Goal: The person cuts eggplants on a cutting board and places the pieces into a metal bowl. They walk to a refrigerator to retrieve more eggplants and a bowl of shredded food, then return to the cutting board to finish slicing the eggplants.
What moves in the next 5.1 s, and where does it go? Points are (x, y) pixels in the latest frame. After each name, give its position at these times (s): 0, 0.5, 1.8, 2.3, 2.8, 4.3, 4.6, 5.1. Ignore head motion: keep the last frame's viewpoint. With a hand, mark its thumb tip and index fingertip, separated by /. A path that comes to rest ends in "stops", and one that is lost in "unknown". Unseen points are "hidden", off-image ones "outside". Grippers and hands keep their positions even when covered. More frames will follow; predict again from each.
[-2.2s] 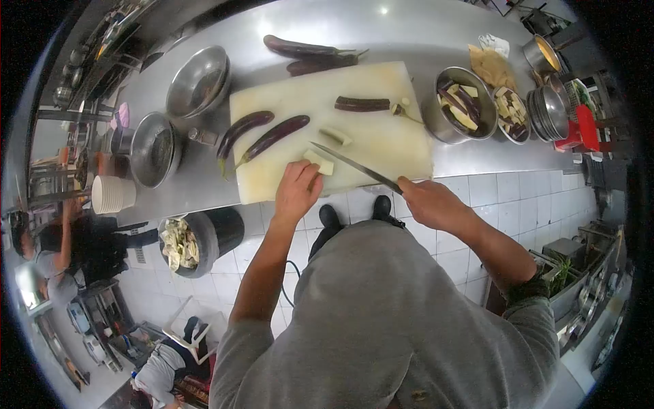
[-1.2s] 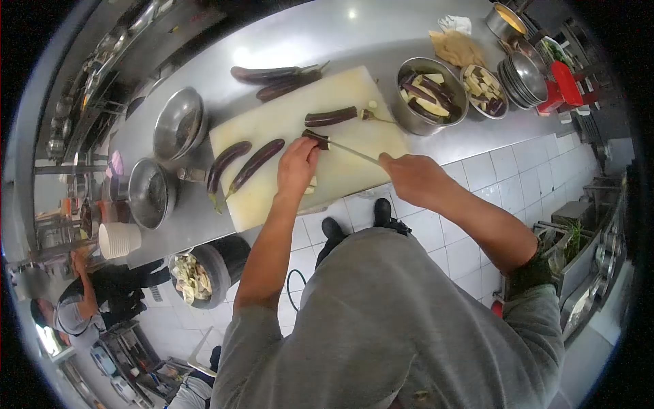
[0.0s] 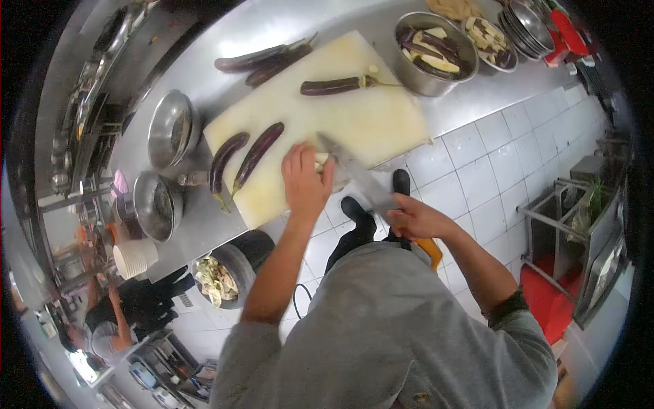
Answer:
large knife with orange handle: (372, 188) (452, 151) (354, 135) (371, 150) (431, 181) (414, 150) (385, 145) (371, 178)
short eggplant half: (321, 162) (454, 34) hidden hidden hidden hidden hidden hidden
short pale eggplant piece: (321, 167) (430, 41) hidden hidden hidden hidden hidden hidden
long eggplant section: (330, 87) (330, 87) (331, 125) (330, 130) (329, 133) (333, 134) (328, 142) (331, 141)
left hand: (331, 163)/(316, 148) (431, 49)/(418, 30) (332, 136)/(332, 128) (328, 150)/(324, 138) (324, 149)/(322, 141) (333, 144)/(316, 126) (297, 151)/(286, 138) (310, 148)/(307, 142)
right hand: (391, 213)/(391, 215) (459, 182)/(453, 176) (399, 159)/(392, 149) (418, 172)/(409, 159) (471, 204)/(461, 187) (442, 184)/(442, 177) (418, 182)/(413, 169) (408, 212)/(406, 201)

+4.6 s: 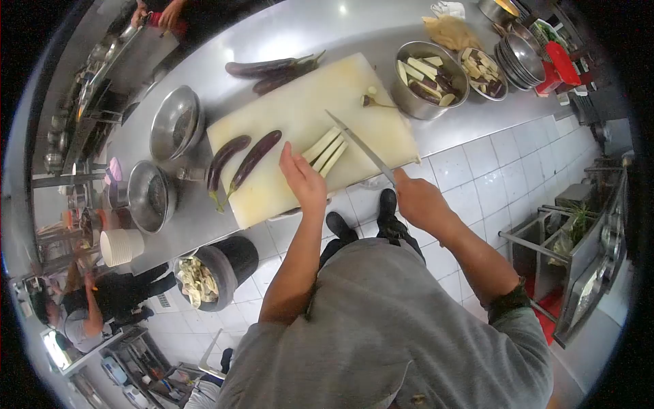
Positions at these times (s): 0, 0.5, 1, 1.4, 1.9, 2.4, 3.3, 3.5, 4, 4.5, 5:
large knife with orange handle: (376, 160) (361, 189) (405, 204) (410, 215) (386, 188) (465, 202) (387, 154) (371, 146) (367, 158) (348, 158) (335, 165)
long eggplant section: (325, 152) (327, 152) (322, 149) (331, 141) (357, 115) hidden hidden hidden hidden hidden hidden
straight purple eggplant: (254, 158) (254, 158) (254, 158) (254, 158) (254, 158) (274, 157) (311, 156) (314, 153) (300, 162) (295, 157) (292, 166)
left hand: (296, 157)/(287, 144) (307, 157)/(305, 151) (311, 165)/(292, 142) (306, 141)/(290, 124) (373, 116)/(362, 98) (294, 111)/(286, 98) (322, 149)/(315, 140) (320, 148)/(310, 137) (292, 176)/(280, 172) (291, 172)/(283, 162) (290, 170)/(286, 159)
right hand: (403, 195)/(400, 183) (392, 222)/(391, 212) (420, 231)/(413, 225) (422, 240)/(419, 241) (392, 197)/(387, 195) (480, 231)/(471, 229) (422, 177)/(421, 169) (407, 166)/(401, 157) (405, 183)/(406, 176) (379, 172)/(380, 167) (370, 176)/(374, 171)

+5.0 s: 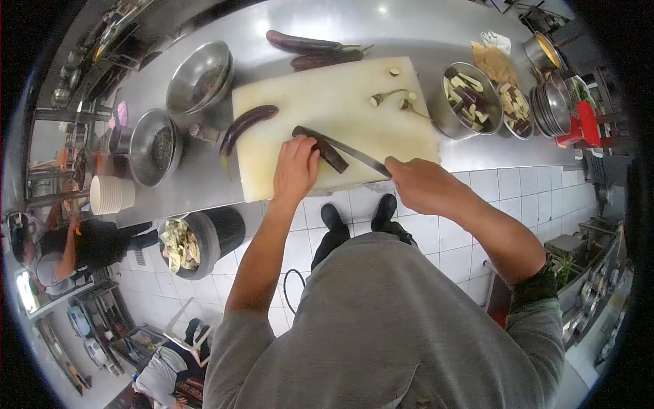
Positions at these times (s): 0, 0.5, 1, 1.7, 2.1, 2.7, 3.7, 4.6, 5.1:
large knife with orange handle: (366, 160) (350, 158) (374, 178) (366, 195) (374, 171) (367, 174) (351, 208) (391, 206) (392, 192)
straight purple eggplant: (321, 149) (322, 150) (319, 153) (319, 155) (324, 155) (329, 156) (301, 161) (330, 146) (310, 156)
left hand: (315, 153)/(314, 141) (315, 148)/(315, 141) (307, 165)/(307, 153) (304, 167)/(305, 158) (301, 146)/(303, 138) (314, 139)/(315, 136) (284, 181)/(274, 161) (326, 142)/(334, 126) (316, 134)/(315, 115)
right hand: (399, 179)/(402, 175) (383, 180)/(380, 172) (414, 214)/(413, 207) (398, 225)/(397, 213) (410, 207)/(407, 193) (402, 209)/(401, 198) (378, 242)/(382, 236) (401, 244)/(408, 242) (399, 227)/(407, 227)

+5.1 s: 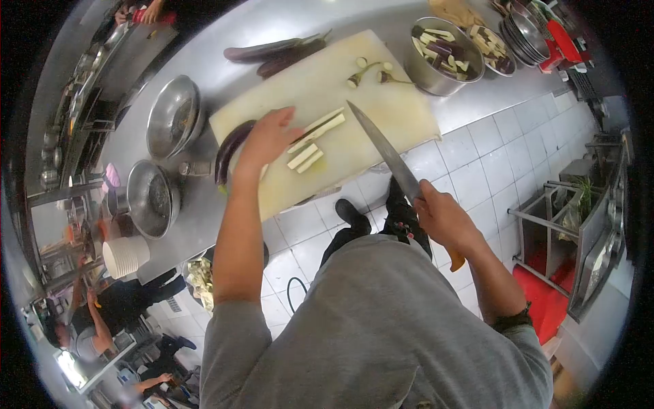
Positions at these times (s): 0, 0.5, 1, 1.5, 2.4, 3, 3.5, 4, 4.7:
large knife with orange handle: (399, 169) (395, 165) (370, 167) (396, 167) (384, 179) (461, 179) (463, 175) (443, 174) (396, 160)
straight purple eggplant: (306, 157) (306, 157) (306, 157) (306, 157) (327, 123) hidden hidden hidden hidden
curved purple eggplant: (229, 145) (229, 145) (229, 145) (229, 145) (229, 145) (229, 145) (229, 145) (229, 145) (263, 136)
eggplant stem ends: (372, 74) (372, 74) (372, 74) (372, 74) (372, 74) (388, 76) (378, 64) (198, 294) hidden
long eggplant strips: (318, 128) (265, 104) (266, 151) (197, 294) hidden hidden hidden hidden hidden
left hand: (304, 134)/(297, 115) (265, 128)/(260, 123) (264, 165)/(252, 159) (180, 289)/(188, 289) (322, 139)/(317, 118) (398, 78)/(392, 67) (393, 71)/(384, 62) (188, 293)/(191, 292) (271, 141)/(259, 133)
right hand: (416, 202)/(425, 199) (413, 197)/(416, 196) (395, 198)/(393, 195) (415, 192)/(407, 176) (403, 196)/(401, 197) (475, 202)/(465, 197) (479, 195)/(470, 190) (463, 197)/(452, 186) (419, 191)/(418, 178)

